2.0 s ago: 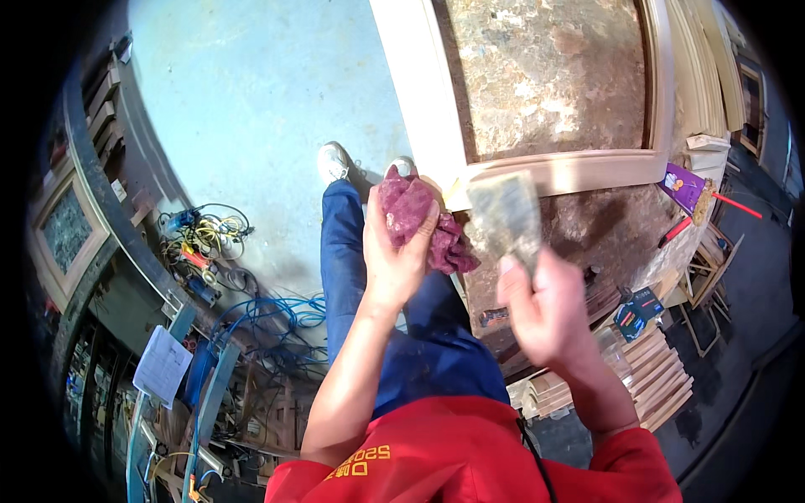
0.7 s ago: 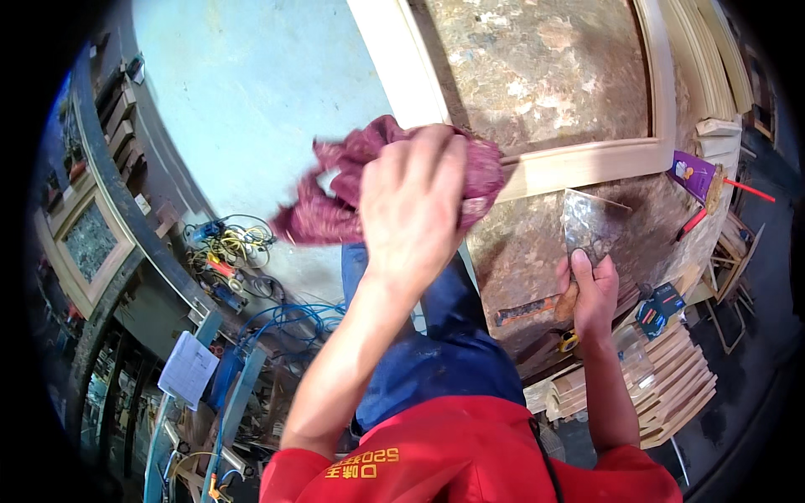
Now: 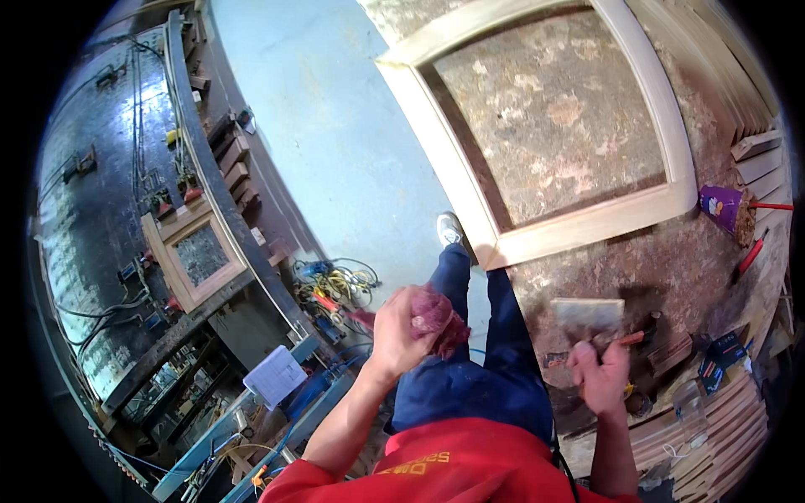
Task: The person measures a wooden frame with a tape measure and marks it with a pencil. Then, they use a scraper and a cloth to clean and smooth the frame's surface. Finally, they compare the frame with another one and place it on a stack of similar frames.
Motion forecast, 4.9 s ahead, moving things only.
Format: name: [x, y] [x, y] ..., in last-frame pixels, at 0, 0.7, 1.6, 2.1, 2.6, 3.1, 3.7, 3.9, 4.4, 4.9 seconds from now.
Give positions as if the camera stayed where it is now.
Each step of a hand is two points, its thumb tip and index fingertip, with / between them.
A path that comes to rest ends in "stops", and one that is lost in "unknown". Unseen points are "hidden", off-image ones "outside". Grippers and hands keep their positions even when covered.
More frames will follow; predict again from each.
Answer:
maroon cloth: [431, 319] [431, 167] [435, 179] [422, 190] [436, 179] [440, 178] [438, 177] [439, 176] [403, 109] [398, 239]
metal scraper with wooden handle: [589, 323] [454, 89] [434, 125] [407, 116] [427, 43] [448, 45] [420, 34] [389, 28] [476, 115] [466, 288]
left hand: [450, 323]/[435, 299] [448, 172]/[423, 140] [452, 188]/[436, 152] [453, 183]/[439, 149] [456, 184]/[440, 153] [459, 184]/[441, 153] [457, 179]/[440, 152] [457, 178]/[439, 151] [407, 118]/[391, 79] [410, 216]/[397, 206]
right hand: [575, 350]/[573, 358] [467, 103]/[466, 97] [451, 162]/[439, 107] [404, 150]/[432, 95] [430, 77]/[443, 75] [473, 41]/[492, 36] [439, 12]/outside [409, 4]/[417, 0] [481, 141]/[489, 158] [478, 315]/[487, 330]

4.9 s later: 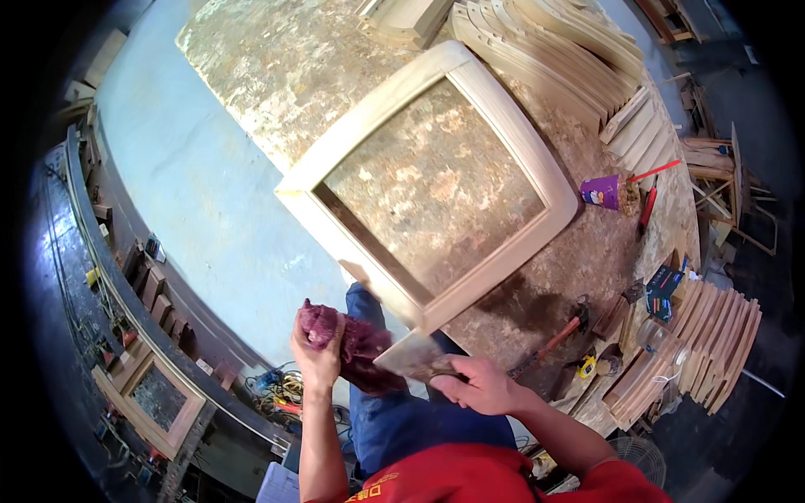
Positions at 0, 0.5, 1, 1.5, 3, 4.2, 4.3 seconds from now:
maroon cloth: [346, 342] [408, 326] [413, 378] [418, 347] [416, 335] stops
metal scraper with wooden handle: [418, 360] [490, 337] [504, 328] [478, 332] [448, 301] [444, 280] [438, 292]
left hand: [348, 320]/[333, 315] [419, 329]/[399, 316] [422, 370]/[404, 359] [420, 333]/[407, 322] [429, 328]/[414, 316] stops
right hand: [437, 375]/[449, 382] [499, 356]/[501, 363] [507, 347]/[510, 356] [493, 349]/[506, 356] [481, 290]/[470, 289] [472, 292]/[482, 290] [463, 300]/[481, 299]

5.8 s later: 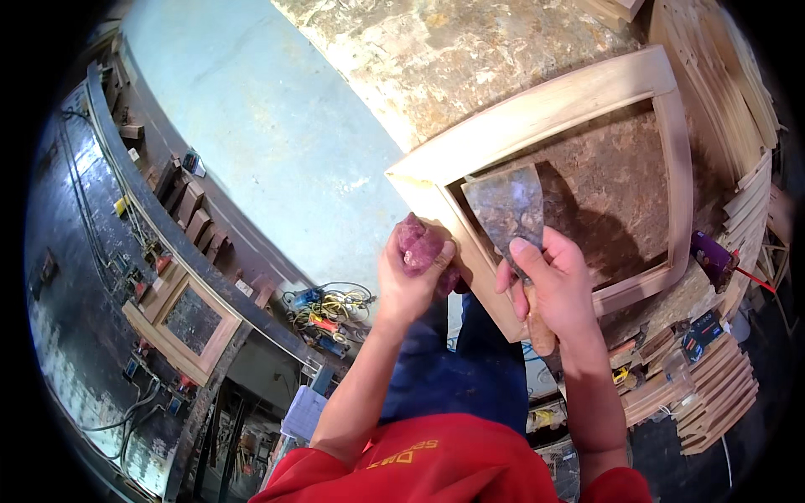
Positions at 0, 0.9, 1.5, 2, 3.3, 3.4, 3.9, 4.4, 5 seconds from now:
maroon cloth: [423, 249] [435, 238] [438, 237] [434, 236] [432, 245] [420, 213] [391, 269] [612, 358] [627, 273]
metal scraper with wooden handle: [513, 226] [503, 159] [493, 207] [474, 227] [491, 209] [428, 263] [467, 308] [660, 376] [640, 264]
wooden frame with curved side: [560, 189] [560, 189] [560, 189] [560, 189] [560, 189] [560, 189] [560, 189] [560, 189] [516, 185]
left hand: [450, 246]/[432, 230] [457, 239]/[439, 220] [458, 239]/[438, 217] [457, 245]/[436, 212] [456, 247]/[438, 224] [453, 245]/[434, 222] [417, 270]/[409, 251] [563, 332]/[578, 301] [501, 300]/[506, 288]
right hand: [515, 241]/[500, 245] [548, 146]/[534, 141] [501, 250]/[498, 230] [477, 264]/[470, 212] [487, 267]/[475, 214] [480, 277]/[458, 226] [453, 340]/[464, 289] [618, 380]/[633, 365] [621, 285]/[648, 280]

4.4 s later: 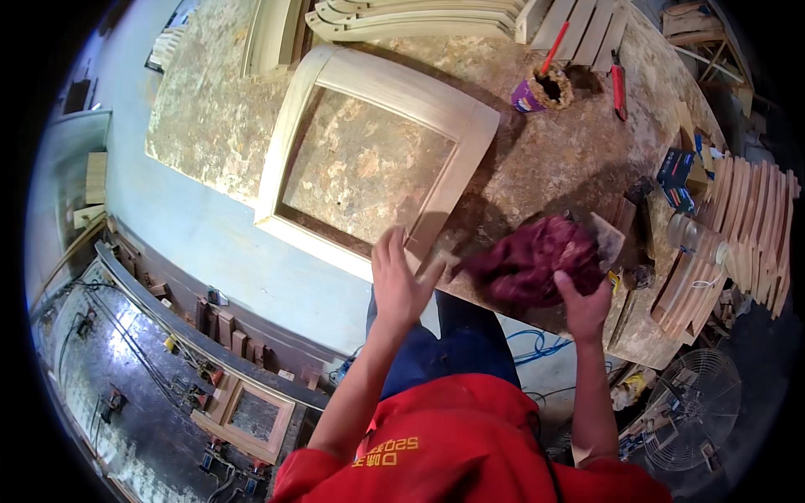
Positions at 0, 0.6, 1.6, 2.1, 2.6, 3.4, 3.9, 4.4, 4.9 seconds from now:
maroon cloth: [535, 262] [490, 180] [418, 176] [382, 145] [375, 98] [585, 188] [573, 189] stops
metal scraper with wooden handle: [606, 241] [457, 166] [394, 133] [305, 179] [311, 90] [642, 188] [607, 154] stops
wooden frame with curved side: [371, 166] [349, 189] [336, 225] [332, 228] [331, 233] [378, 162] [360, 161] [375, 160] [375, 160]
flat wooden frame: hidden hidden hidden hidden hidden hidden [728, 303] [747, 323] [771, 354]
left hand: [434, 262]/[405, 228] [395, 271]/[384, 259] [379, 317]/[372, 305] [382, 309]/[376, 304] [380, 306]/[375, 302] [329, 286]/[340, 264] [298, 245]/[303, 217] [417, 310]/[410, 277] [587, 353]/[584, 272]
right hand: [551, 276]/[570, 254] [466, 193]/[486, 169] [394, 148]/[402, 129] [320, 153]/[319, 135] [317, 118]/[325, 98] [603, 216]/[625, 199] [717, 306]/[716, 307] unknown

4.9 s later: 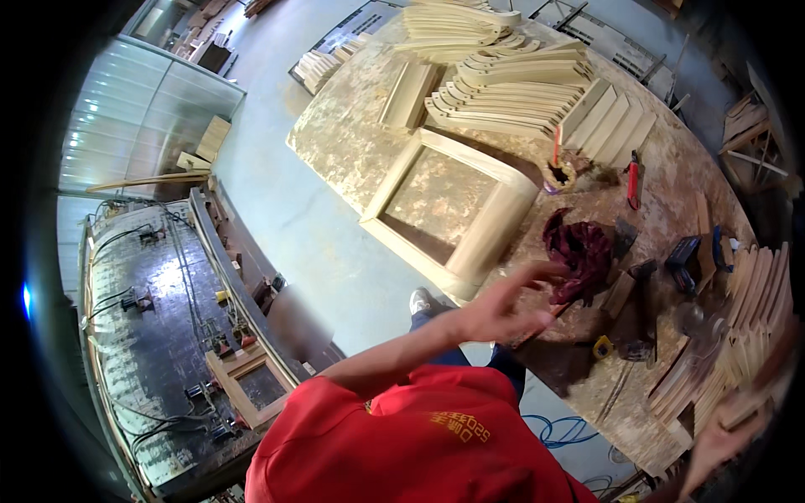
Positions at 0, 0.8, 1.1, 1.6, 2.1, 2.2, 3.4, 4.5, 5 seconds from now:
flat wooden frame: [751, 396] [270, 184] [288, 159] [332, 133] [335, 132] [336, 131] [343, 133] [347, 135] [349, 136]
left hand: [538, 323]/[544, 269] [229, 230]/[235, 215] [232, 186]/[244, 176] [269, 126]/[290, 120] [291, 125]/[312, 117] [293, 122]/[314, 116] [433, 122]/[430, 126] stops
right hand: [741, 401]/[766, 388] [412, 141]/[409, 150] [397, 119]/[396, 124] [375, 226]/[382, 229] [366, 232]/[371, 228] [365, 230]/[370, 225] [365, 220]/[376, 219] [369, 220]/[374, 228] [370, 221]/[377, 220]

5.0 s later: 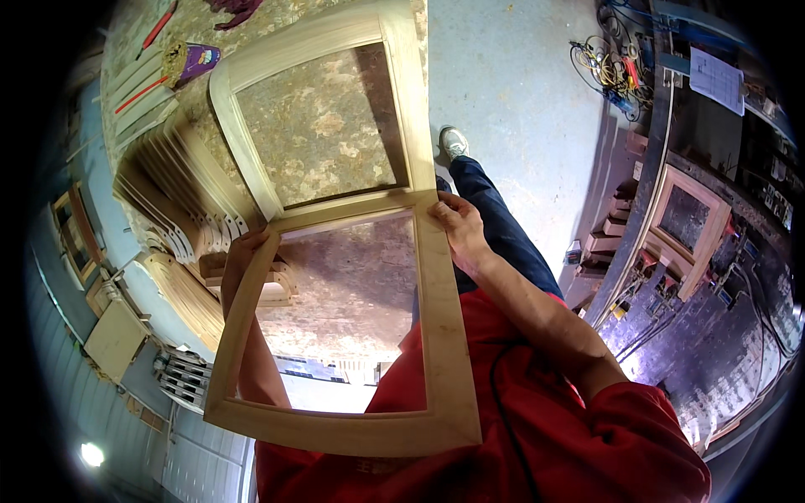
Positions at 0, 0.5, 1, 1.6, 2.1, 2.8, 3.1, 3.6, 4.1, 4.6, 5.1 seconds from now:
flat wooden frame: [348, 314] [343, 315] [338, 315] [337, 289] [296, 205] [260, 205] [256, 204] [268, 194] [257, 182] [267, 196] [289, 199]
left hand: [266, 232]/[276, 234] [267, 231]/[277, 236] [268, 232]/[279, 235] [241, 196]/[251, 184] [211, 132]/[219, 126] [205, 119]/[219, 113] [203, 122]/[217, 118] [195, 125]/[209, 118] [192, 96]/[210, 87] [196, 118]/[213, 109] [218, 117]/[229, 114]
right hand: [431, 204]/[427, 196] [427, 220]/[432, 212] [426, 217]/[433, 205] [427, 171]/[422, 158] [411, 52]/[402, 49] [426, 58]/[419, 62] [434, 64]/[426, 66] [426, 49]/[412, 59] stops

